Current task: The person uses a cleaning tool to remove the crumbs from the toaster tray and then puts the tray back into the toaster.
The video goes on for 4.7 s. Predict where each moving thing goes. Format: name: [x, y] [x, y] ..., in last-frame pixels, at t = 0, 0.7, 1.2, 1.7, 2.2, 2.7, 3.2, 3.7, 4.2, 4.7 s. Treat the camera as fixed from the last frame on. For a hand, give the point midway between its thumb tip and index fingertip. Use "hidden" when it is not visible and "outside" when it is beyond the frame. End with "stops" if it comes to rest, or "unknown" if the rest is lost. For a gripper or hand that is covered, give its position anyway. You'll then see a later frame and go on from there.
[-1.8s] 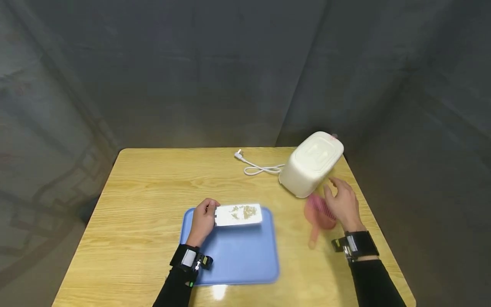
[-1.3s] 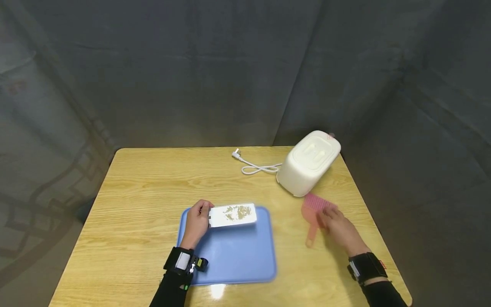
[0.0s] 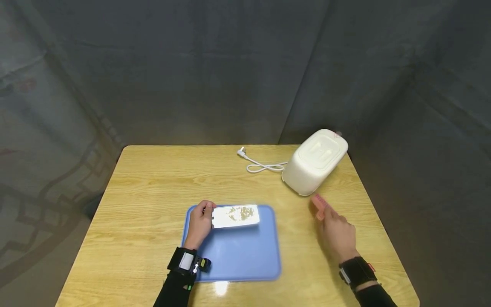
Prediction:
white metal crumb tray: [236, 216] [236, 216] [230, 218] [215, 221] [214, 222] [218, 222] [223, 223] [228, 224] stops
pink hand brush: [320, 207] [298, 192] [257, 199] [231, 209] [231, 210] [239, 211] [249, 211] [257, 211] [263, 211] [266, 211]
left hand: [214, 207] [215, 206] [218, 208] [214, 209] [213, 211] [214, 211] [212, 212] [211, 213] stops
right hand: [328, 219] [305, 197] [262, 200] [233, 211] [232, 212] [242, 213] [253, 213] [263, 212] [270, 213] [273, 213]

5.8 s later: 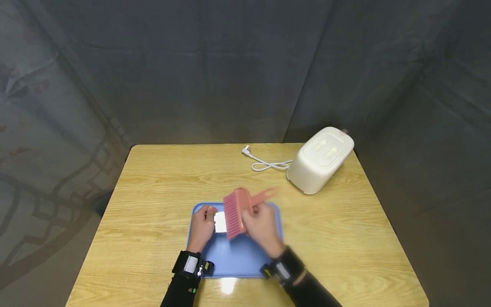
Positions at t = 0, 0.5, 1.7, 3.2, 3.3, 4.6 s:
white metal crumb tray: [221, 222] [217, 222] [227, 222] [233, 221] [233, 221] [213, 225]
pink hand brush: [241, 208] [234, 210] [253, 210] [271, 209] [272, 208] [228, 212]
right hand: [246, 211] [236, 214] [259, 212] [280, 212] [280, 212] [231, 217]

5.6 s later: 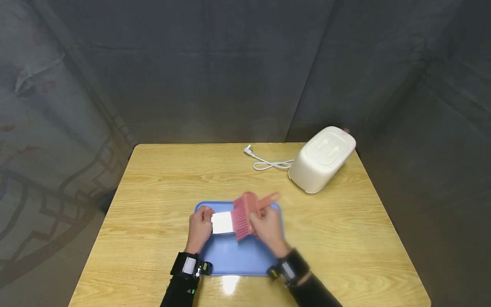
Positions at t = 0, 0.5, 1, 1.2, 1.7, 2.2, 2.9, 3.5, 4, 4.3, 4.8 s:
pink hand brush: [249, 211] [259, 210] [266, 209] [267, 209] [272, 208] [245, 208] [231, 210] [231, 213] [237, 213] [241, 213] [249, 213]
right hand: [254, 213] [265, 213] [274, 212] [275, 211] [280, 210] [251, 212] [236, 204] [232, 208] [239, 206] [243, 207] [253, 211]

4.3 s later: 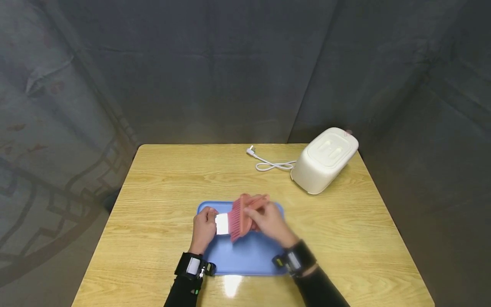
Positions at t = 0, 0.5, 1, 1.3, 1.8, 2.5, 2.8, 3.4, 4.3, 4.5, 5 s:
white metal crumb tray: [222, 223] [228, 224] [232, 223] [234, 223] [235, 223] [235, 222] [235, 221] [234, 220] [234, 220] [233, 220] [222, 222]
pink hand brush: [243, 213] [251, 213] [258, 212] [262, 212] [264, 212] [262, 212] [262, 213] [264, 214] [262, 209] [261, 207] [239, 211]
right hand: [245, 207] [255, 211] [264, 211] [267, 209] [270, 204] [271, 204] [272, 205] [273, 206] [276, 199] [269, 196] [240, 206]

